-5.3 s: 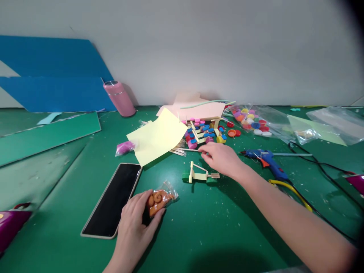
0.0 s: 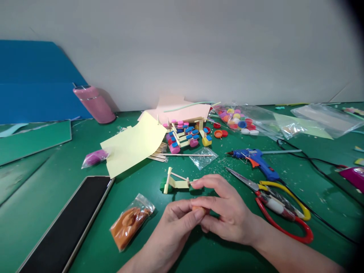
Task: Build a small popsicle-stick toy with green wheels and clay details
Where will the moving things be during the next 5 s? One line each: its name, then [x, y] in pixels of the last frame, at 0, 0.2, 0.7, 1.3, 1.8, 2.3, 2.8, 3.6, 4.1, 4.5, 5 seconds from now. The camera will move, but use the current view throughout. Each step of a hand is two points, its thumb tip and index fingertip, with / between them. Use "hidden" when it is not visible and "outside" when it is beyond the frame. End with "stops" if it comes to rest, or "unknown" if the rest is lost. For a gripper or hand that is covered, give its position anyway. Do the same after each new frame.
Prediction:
left hand: [205, 211]/[214, 209] [206, 212]/[215, 207] [204, 208]/[212, 213] [203, 204]/[210, 215] [200, 203]/[209, 215] [196, 198]/[207, 203] [196, 198]/[207, 205] [208, 215]/[211, 225] [207, 214]/[213, 220] [197, 200]/[205, 211] [200, 206]/[205, 216]
right hand: [200, 213]/[191, 206] [200, 215]/[191, 206] [200, 210]/[190, 204] [197, 212]/[190, 204] [197, 211]/[191, 199] [196, 212]/[191, 199] [194, 214]/[191, 199] [198, 217]/[188, 195] [198, 217]/[190, 205] [195, 222]/[190, 201] [196, 214]/[190, 204]

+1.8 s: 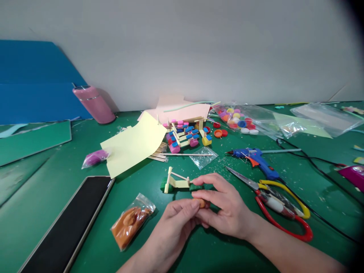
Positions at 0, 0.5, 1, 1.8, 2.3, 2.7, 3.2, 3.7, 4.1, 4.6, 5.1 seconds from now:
small lump of orange clay: [202, 203] [200, 203] [200, 203] [200, 210] [200, 209] [200, 205] [201, 205] [198, 207] [198, 208] [199, 202] [196, 201]
left hand: [200, 202]/[209, 214] [196, 197]/[207, 202] [197, 197]/[208, 204] [209, 214]/[212, 224] [207, 213]/[213, 219] [198, 199]/[206, 210] [200, 205]/[206, 215] [202, 205]/[210, 214] [205, 209]/[212, 216] [197, 200]/[207, 208] [195, 195]/[204, 205]
right hand: [197, 210]/[192, 199] [197, 211]/[192, 198] [195, 213]/[191, 198] [198, 216]/[189, 194] [199, 216]/[191, 204] [195, 221]/[191, 200] [196, 213]/[191, 203] [197, 214]/[190, 203] [197, 215]/[190, 205] [196, 213]/[191, 200] [204, 204]/[195, 191]

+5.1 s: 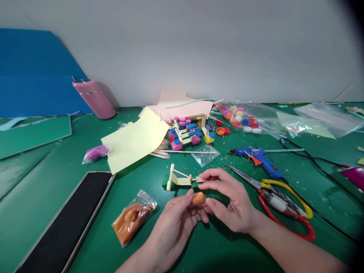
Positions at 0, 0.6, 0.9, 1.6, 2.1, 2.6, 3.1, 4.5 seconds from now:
small lump of orange clay: [198, 199] [203, 202] [205, 205] [205, 203] [207, 193] [214, 183] [212, 187] [207, 200]
left hand: [198, 193]/[207, 202] [203, 199]/[206, 212] [204, 200]/[204, 219] [202, 198]/[204, 219] [202, 200]/[203, 228] [204, 203]/[214, 202] [168, 222]/[176, 214] [202, 219]/[207, 222]
right hand: [207, 202]/[198, 189] [202, 209]/[196, 200] [204, 210]/[199, 204] [203, 209]/[198, 207] [207, 195]/[203, 189] [214, 188]/[212, 176] [216, 190]/[211, 186] [208, 204]/[211, 193]

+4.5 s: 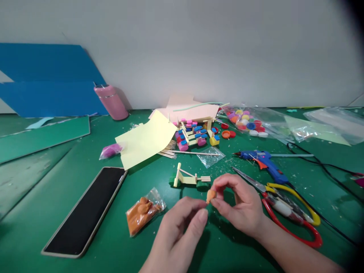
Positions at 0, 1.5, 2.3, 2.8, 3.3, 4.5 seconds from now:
small lump of orange clay: [211, 196] [198, 198] hidden hidden hidden hidden
left hand: [206, 213]/[211, 216] [194, 169]/[210, 169] unknown
right hand: [212, 200]/[215, 190] [191, 237]/[193, 177] [189, 247]/[192, 177] [182, 236]/[191, 165] [178, 220]/[184, 151] [158, 233]/[160, 161]

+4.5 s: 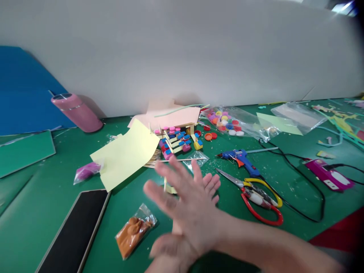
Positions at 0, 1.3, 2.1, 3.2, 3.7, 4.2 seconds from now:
left hand: [177, 178]/[186, 162] [195, 194]/[195, 183] [190, 190]/[196, 185] [174, 191]/[193, 178] [171, 188]/[190, 173] [177, 188]/[196, 178]
right hand: [150, 267]/[145, 193] [202, 186]/[195, 178] [192, 225]/[191, 191] [157, 250]/[157, 202] unknown

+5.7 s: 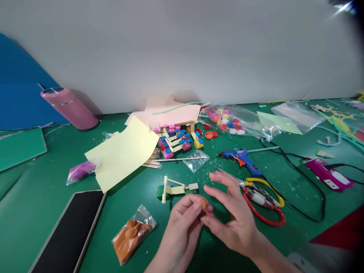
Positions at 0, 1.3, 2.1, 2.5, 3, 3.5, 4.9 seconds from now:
small lump of orange clay: [204, 204] [207, 207] [207, 207] [207, 208] [208, 217] [205, 213] [204, 213]
left hand: [203, 201]/[206, 208] [200, 202]/[204, 203] [203, 202]/[208, 205] [205, 203]/[211, 207] [205, 210]/[212, 216] [203, 208]/[209, 211] [201, 208]/[207, 211]
right hand: [207, 212]/[203, 192] [209, 211]/[202, 205] [210, 212]/[201, 202] [210, 208]/[202, 205] [211, 225]/[198, 205] [206, 225]/[199, 205] [203, 222]/[196, 208]

